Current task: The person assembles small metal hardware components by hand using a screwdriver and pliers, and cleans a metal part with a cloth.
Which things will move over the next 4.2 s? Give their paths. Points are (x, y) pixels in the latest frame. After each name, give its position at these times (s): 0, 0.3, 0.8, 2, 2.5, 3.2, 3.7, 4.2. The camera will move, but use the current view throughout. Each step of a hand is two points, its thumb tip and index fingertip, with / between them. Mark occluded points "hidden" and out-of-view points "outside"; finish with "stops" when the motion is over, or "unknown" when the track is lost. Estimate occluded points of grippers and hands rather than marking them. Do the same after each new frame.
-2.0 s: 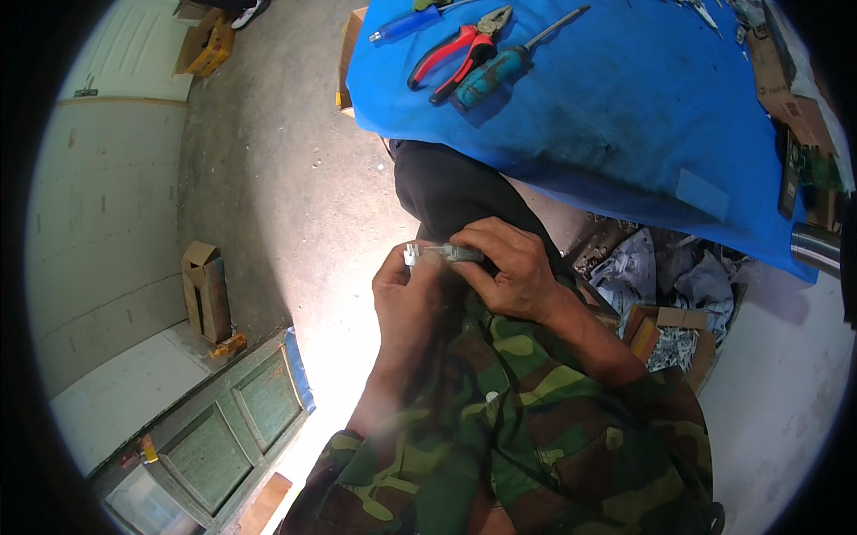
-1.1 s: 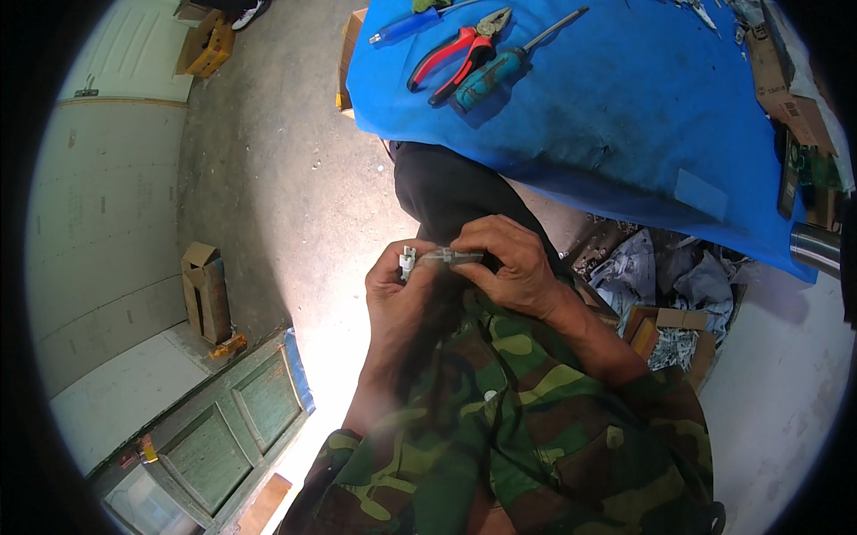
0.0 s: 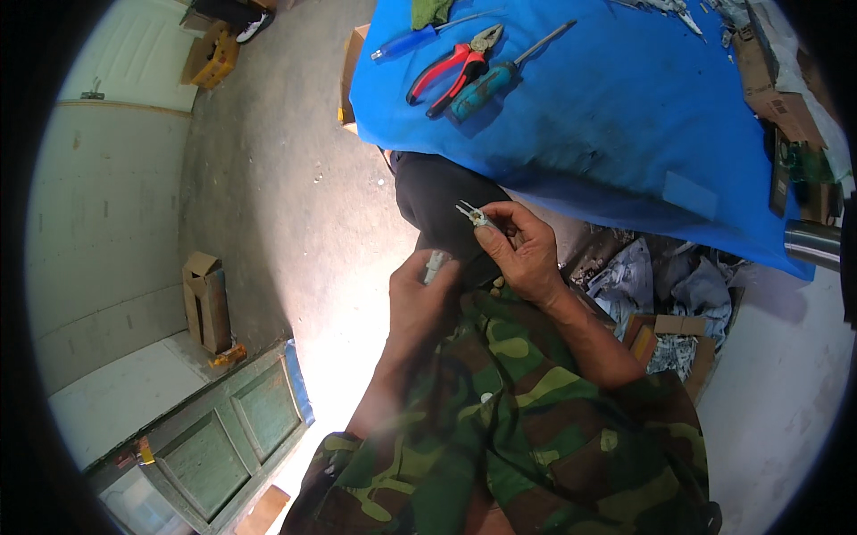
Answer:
gray metal part with two prongs: (479, 219) (488, 220) (496, 204) (617, 252) (552, 234) (579, 201) (612, 220) (627, 224)
small silver-white metal piece: (434, 265) (402, 261) (427, 125) hidden hidden hidden hidden hidden
left hand: (457, 262)/(452, 260) (422, 255)/(429, 256) (466, 131)/(469, 122) (409, 257)/(419, 244) (493, 268)/(540, 259) (480, 247)/(483, 193) (577, 338)/(598, 290) (518, 270)/(521, 256)
right hand: (477, 233)/(480, 216) (482, 233)/(480, 219) (500, 214)/(492, 211) (625, 260)/(607, 248) (572, 224)/(527, 227) (596, 201)/(568, 204) (630, 225)/(591, 207) (632, 241)/(622, 228)

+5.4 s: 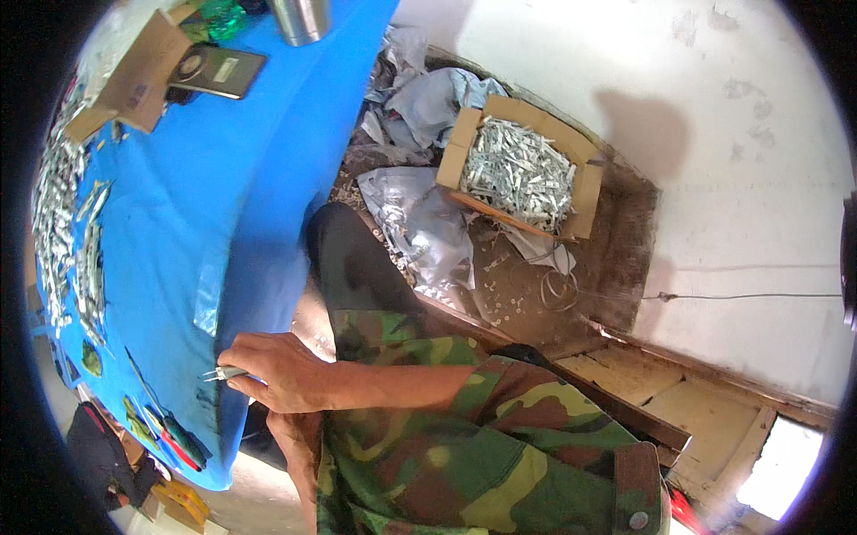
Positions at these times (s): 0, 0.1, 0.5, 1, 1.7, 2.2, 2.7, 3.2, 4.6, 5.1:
gray metal part with two prongs: (228, 372) (225, 390) (197, 391) (191, 365) (194, 363) (192, 367) stops
teal-handled screwdriver: (171, 423) (171, 423) (171, 423) (171, 423) (171, 423) (178, 420) (178, 425) (156, 476) (146, 467) (144, 474)
left hand: (303, 388)/(297, 379) (313, 398)/(306, 389) (299, 418)/(288, 413) (220, 449)/(212, 450) (204, 446)/(195, 450) (211, 433)/(191, 441) (211, 443)/(196, 449) (165, 507)/(159, 504) (140, 482)/(128, 472) (142, 490)/(129, 481)
right hand: (237, 384)/(230, 367) (236, 401)/(225, 382) (209, 391)/(192, 384) (198, 366)/(187, 363) (203, 366)/(188, 359) (202, 371)/(184, 363) (196, 373)/(181, 367) stops

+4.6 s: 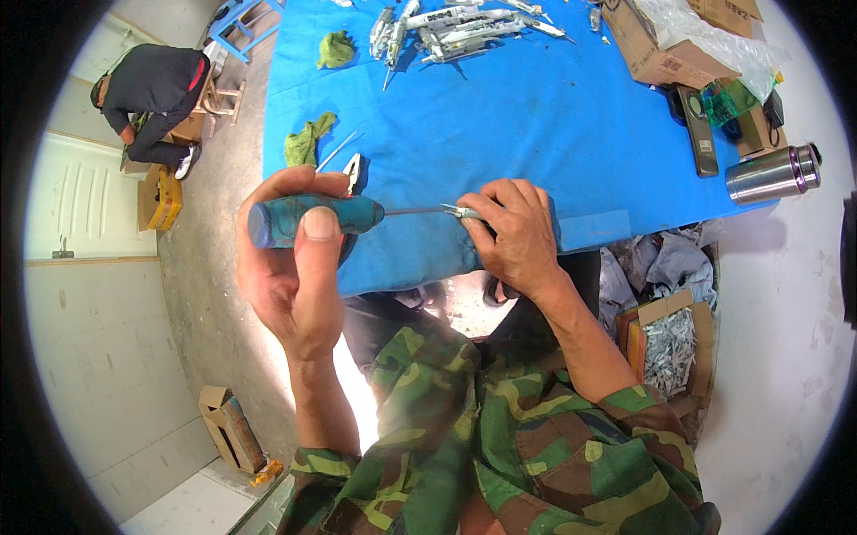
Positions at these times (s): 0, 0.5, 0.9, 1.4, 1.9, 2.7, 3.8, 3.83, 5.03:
teal-handled screwdriver: (358, 214) (353, 218) (368, 210) (380, 187) (403, 153) (390, 186) (411, 133) (416, 133) (443, 129)
red and black pliers: (351, 182) (351, 182) (351, 182) (351, 182) (351, 182) (351, 182) hidden hidden (341, 200)
left hand: (316, 208)/(298, 171) (305, 218)/(287, 177) (327, 214)/(314, 163) (343, 176)/(338, 130) (413, 149)/(411, 113) (374, 173)/(366, 131) (425, 144)/(416, 103) (427, 143)/(417, 99) (359, 222)/(326, 204)
right hand: (470, 220)/(467, 207) (469, 222)/(467, 207) (469, 220)/(466, 206) (469, 220)/(464, 206) (469, 224)/(467, 208) (471, 221)/(465, 207) (407, 215)/(405, 139) (401, 210)/(400, 134) (372, 144)/(408, 151)

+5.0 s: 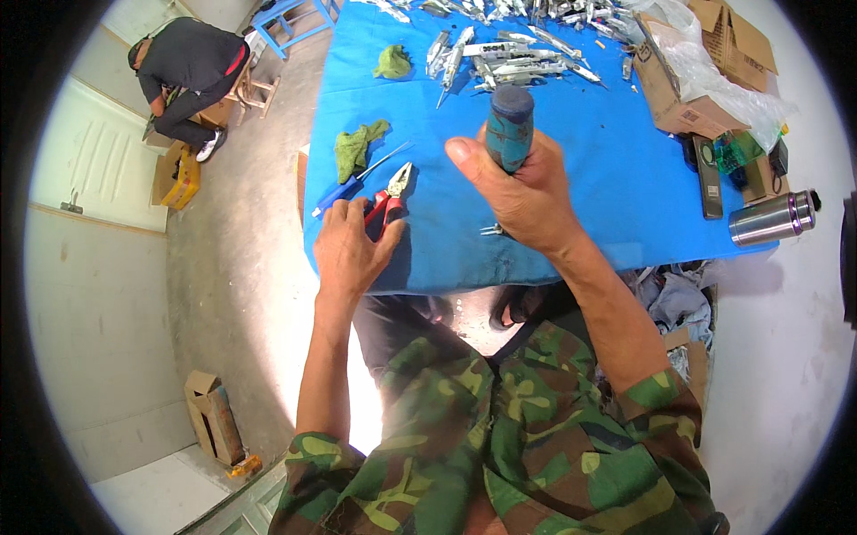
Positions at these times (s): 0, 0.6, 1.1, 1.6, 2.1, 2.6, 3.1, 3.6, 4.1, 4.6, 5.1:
teal-handled screwdriver: (508, 151) (500, 146) (504, 151) (502, 165) (506, 179) (510, 188) (511, 182) (505, 186) (489, 182) (580, 146) (608, 196)
red and black pliers: (388, 202) (382, 95) outside outside (436, 138) (426, 106) (394, 44) (451, 140) (270, 50) (379, 183) (402, 220)
left hand: (398, 226)/(368, 205) (362, 135)/(372, 108) (355, 65)/outside (310, 58)/outside (373, 179)/(392, 86) (364, 156)/(376, 54) (365, 113)/(359, 8) (395, 178)/(420, 88) (287, 127)/(268, 35) (385, 209)/(368, 180) (412, 239)/(388, 213)
right hand: (449, 153)/(477, 165) (449, 150)/(473, 156) (449, 155)/(463, 154) (449, 166)/(470, 167) (453, 181)/(472, 176) (458, 183)/(474, 175) (464, 178)/(482, 176) (454, 186)/(474, 176) (437, 189)/(461, 182) (527, 122)/(543, 143) (577, 186)/(585, 195)

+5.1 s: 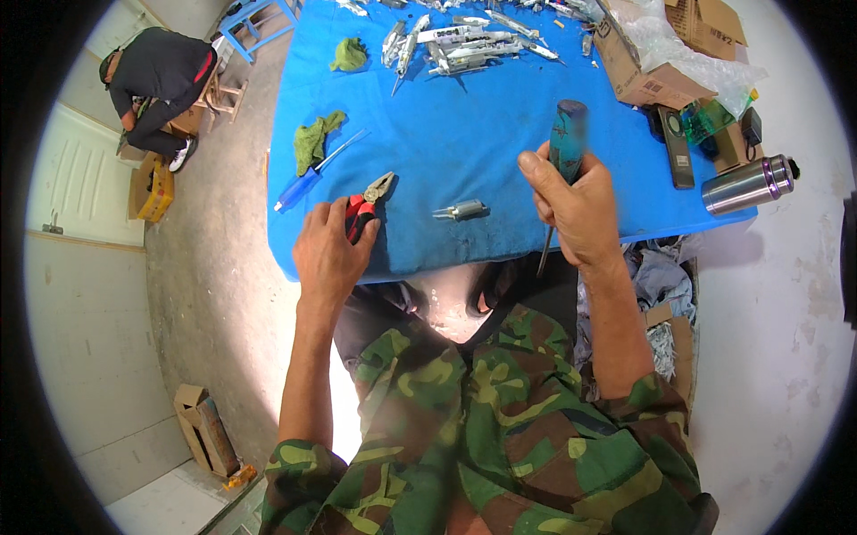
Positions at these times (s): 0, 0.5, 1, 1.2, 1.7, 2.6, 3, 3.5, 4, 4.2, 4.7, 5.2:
teal-handled screwdriver: (565, 163) (541, 162) (545, 160) (547, 155) (528, 159) (523, 161) (494, 172) (481, 158) (452, 150) (458, 148) (450, 144) (464, 132)
red and black pliers: (363, 207) (366, 208) (365, 209) (365, 207) (365, 208) (364, 208) (364, 208) (326, 136) (287, 55) (404, 123) (361, 72) (369, 102)
left hand: (374, 226)/(349, 201) (374, 223)/(350, 201) (376, 223)/(350, 202) (376, 223)/(350, 202) (376, 223)/(351, 201) (376, 222)/(351, 202) (375, 223)/(350, 202) (348, 169)/(304, 125) (285, 107)/(260, 29) (343, 164)/(358, 83) (290, 140)/(306, 47) (343, 151)/(347, 86)
right hand: (532, 156)/(541, 164) (504, 147)/(510, 156) (505, 143)/(509, 151) (508, 138)/(509, 147) (479, 145)/(492, 148) (468, 152)/(489, 152) (438, 162)/(459, 161) (425, 150)/(442, 154) (393, 150)/(415, 145) (390, 147)/(416, 144) (392, 146)/(412, 144) (413, 130)/(430, 125)

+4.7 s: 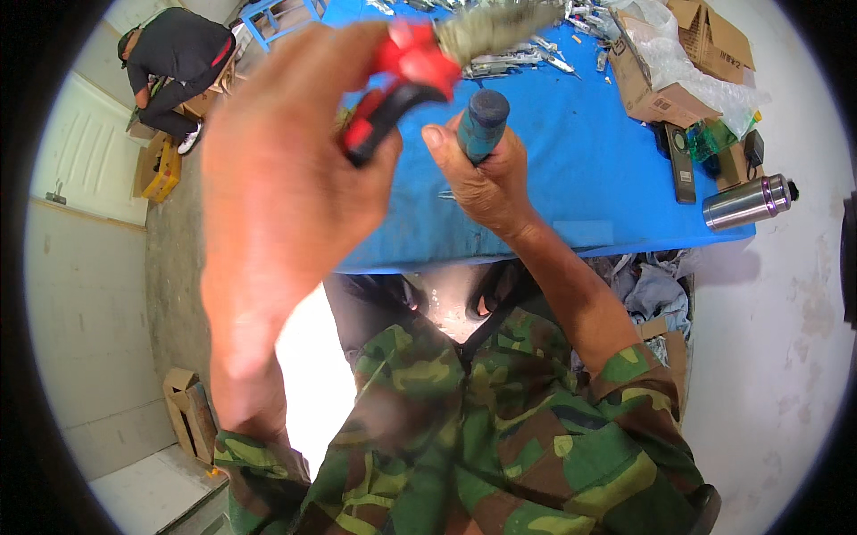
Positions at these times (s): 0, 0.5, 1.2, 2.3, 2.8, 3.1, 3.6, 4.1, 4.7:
teal-handled screwdriver: (477, 142) (488, 132) (552, 139) (535, 148) (534, 148) (536, 149) (536, 145) (539, 146) (545, 148)
red and black pliers: (415, 63) (415, 92) (406, 213) (407, 214) (407, 213) (409, 214) (412, 215) stops
left hand: (339, 116)/(370, 33) (384, 135)/(397, 75) (396, 235)/(394, 207) (397, 235)/(395, 210) (400, 233)/(396, 209) (401, 235)/(395, 213) stops
right hand: (423, 139)/(441, 139) (442, 126)/(457, 124) (516, 115)/(523, 132) (489, 129)/(495, 139) (490, 128)/(497, 140) (490, 131)/(499, 141) (496, 124)/(510, 139) (501, 125)/(513, 140) (507, 125)/(518, 141)

